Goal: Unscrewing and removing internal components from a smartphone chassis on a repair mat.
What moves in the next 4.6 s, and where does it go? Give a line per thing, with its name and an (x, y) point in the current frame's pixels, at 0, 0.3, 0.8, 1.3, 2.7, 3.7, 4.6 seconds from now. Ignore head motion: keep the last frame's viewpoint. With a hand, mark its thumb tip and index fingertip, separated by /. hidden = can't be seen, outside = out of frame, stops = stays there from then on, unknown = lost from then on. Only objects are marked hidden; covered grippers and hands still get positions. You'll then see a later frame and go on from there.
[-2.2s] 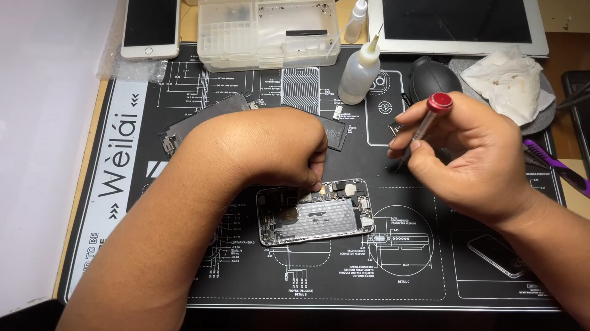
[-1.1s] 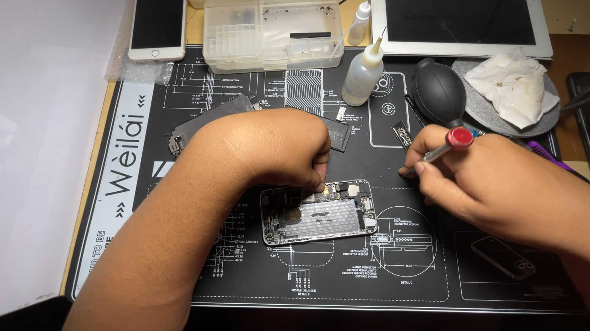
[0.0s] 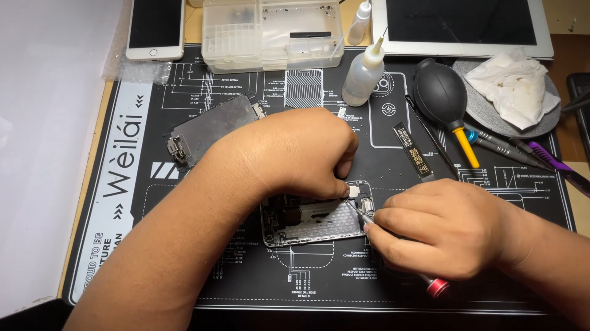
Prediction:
red-capped precision screwdriver: (395, 244) (392, 242) (386, 252) (395, 251) (363, 267) (423, 169) (391, 145)
left hand: (339, 190)/(333, 180) (333, 178)/(333, 185) (335, 171)/(330, 179) (332, 176)/(332, 184) (337, 202)/(327, 182) (332, 202)/(337, 184) (326, 190)/(332, 188)
right hand: (377, 239)/(375, 230) (376, 235)/(379, 227) (375, 246)/(360, 229) (376, 245)/(374, 232) (362, 259)/(340, 230) (393, 171)/(382, 180) (364, 159)/(384, 109)

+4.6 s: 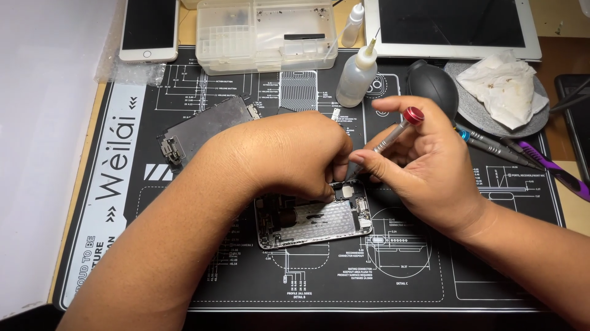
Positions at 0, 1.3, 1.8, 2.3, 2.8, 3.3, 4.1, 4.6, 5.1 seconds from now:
red-capped precision screwdriver: (384, 143) (380, 135) (381, 134) (376, 152) (378, 148) (386, 156) (356, 262) (357, 277) (366, 287)
left hand: (321, 189)/(327, 187) (322, 196)/(330, 186) (324, 197)/(329, 188) (318, 214)/(314, 200) (317, 210)/(327, 203) (329, 199)/(312, 198) (327, 193)/(330, 200) stops
right hand: (359, 158)/(378, 108) (366, 141)/(400, 64) (364, 143)/(397, 66) (358, 167)/(385, 82) (363, 159)/(397, 73) (372, 172)/(415, 88) (356, 299)/(353, 281) (361, 297)/(344, 274) (369, 296)/(343, 277)

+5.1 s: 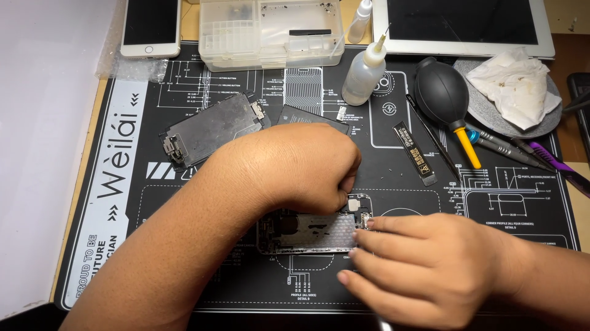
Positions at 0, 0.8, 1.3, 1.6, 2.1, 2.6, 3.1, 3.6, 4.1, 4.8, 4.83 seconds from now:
red-capped precision screwdriver: (372, 292) (470, 169) (489, 151) (497, 140) (489, 134) (487, 132) (479, 129) (461, 139) (454, 139) stops
open smartphone chassis: (314, 225) (324, 236) (366, 192) (384, 177) (384, 177) (395, 169) (395, 159) (386, 158) stops
left hand: (331, 190)/(334, 198) (361, 249)/(351, 201) (391, 168)/(398, 152) (383, 153)/(397, 132) (370, 145)/(393, 133) (395, 148)/(394, 130) (380, 133)/(372, 136) (365, 131)/(354, 126) (369, 131)/(356, 120) (372, 139)/(360, 127) (372, 137)/(361, 122)
right hand: (375, 301)/(349, 281) (436, 162)/(454, 183) (423, 173)/(463, 173) (425, 150)/(467, 165) (422, 147)/(459, 159) (427, 149)/(463, 161) (422, 147)/(454, 156) (411, 156)/(439, 169) (409, 156)/(436, 168) (409, 152)/(435, 163) (409, 152)/(436, 163)

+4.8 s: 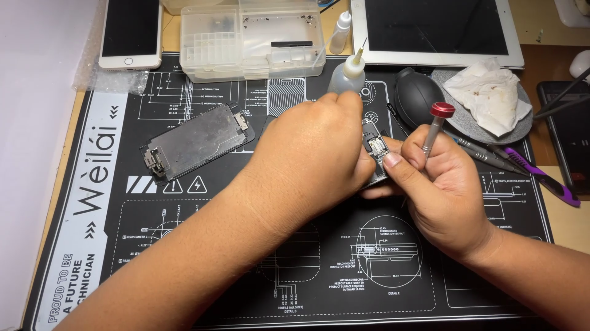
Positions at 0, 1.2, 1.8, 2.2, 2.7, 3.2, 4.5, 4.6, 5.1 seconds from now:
red-capped precision screwdriver: (429, 143) (434, 158) (442, 125) (456, 163) (450, 182) hidden (462, 182) stops
open smartphone chassis: (368, 164) (298, 212) (282, 224) stops
flat black pry tool with QR code: hidden (395, 159) (395, 159) (395, 159) (395, 159) (387, 152) (328, 249) (327, 249) (320, 254)
left hand: (352, 144)/(341, 130) (332, 177)/(349, 175) (309, 193)/(327, 196) (311, 190)/(326, 190) (309, 190)/(322, 190) (292, 188)/(317, 191) (292, 192)/(319, 192) stops
right hand: (388, 159)/(414, 169) (404, 168)/(405, 180) (426, 130)/(429, 143) (447, 181)/(480, 178) (453, 196)/(477, 198) (393, 170)/(416, 175) (343, 250)/(343, 239) (343, 251)/(342, 241) (338, 259)/(336, 248)

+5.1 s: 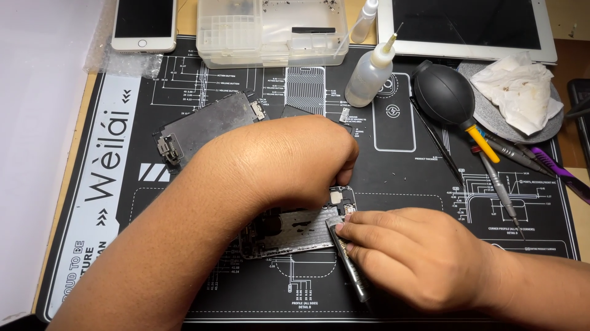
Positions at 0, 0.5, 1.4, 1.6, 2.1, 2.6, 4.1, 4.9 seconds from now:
flat black pry tool with QR code: (348, 259) (346, 251) (341, 230) (344, 232) (343, 229) (399, 198) (377, 172) (367, 193)
left hand: (311, 191)/(338, 191) (310, 189)/(337, 191) (310, 187)/(338, 191) (311, 189)/(337, 191) (312, 187)/(339, 190) (312, 188)/(337, 189) (331, 200)/(318, 201) (335, 204)/(315, 197)
right hand: (361, 262)/(356, 250) (358, 257)/(349, 245) (355, 252)/(360, 253) (353, 246)/(360, 241) (356, 254)/(357, 249) (377, 210)/(386, 195) (359, 193)/(368, 174) (352, 212)/(363, 191)

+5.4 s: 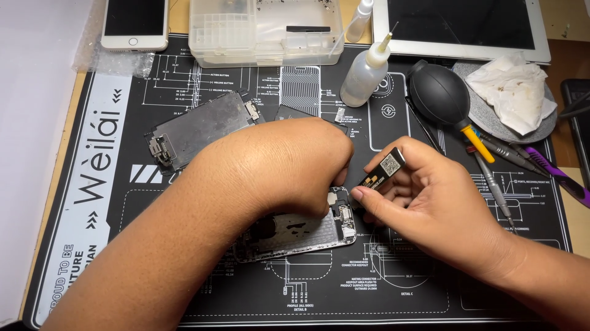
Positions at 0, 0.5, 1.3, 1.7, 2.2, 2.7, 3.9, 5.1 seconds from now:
red-capped precision screwdriver: (492, 186) (492, 186) (492, 186) (492, 186) (492, 186) (492, 186) hidden (497, 210)
flat black pry tool with QR code: (379, 175) (381, 178) (366, 195) (379, 176) (383, 175) (385, 191) (464, 191) (460, 194)
left hand: (314, 198)/(307, 201) (319, 198)/(306, 200) (322, 201)/(318, 204) (320, 199)/(309, 202) (317, 198)/(308, 202) (315, 198)/(307, 203) (319, 210)/(330, 196) (320, 212)/(327, 199)
right hand: (359, 196)/(371, 177) (361, 197)/(372, 177) (351, 214)/(360, 195) (359, 198)/(363, 191) (363, 193)/(367, 183) (371, 201)/(366, 189) (461, 207)/(480, 192) (515, 234)/(541, 233)

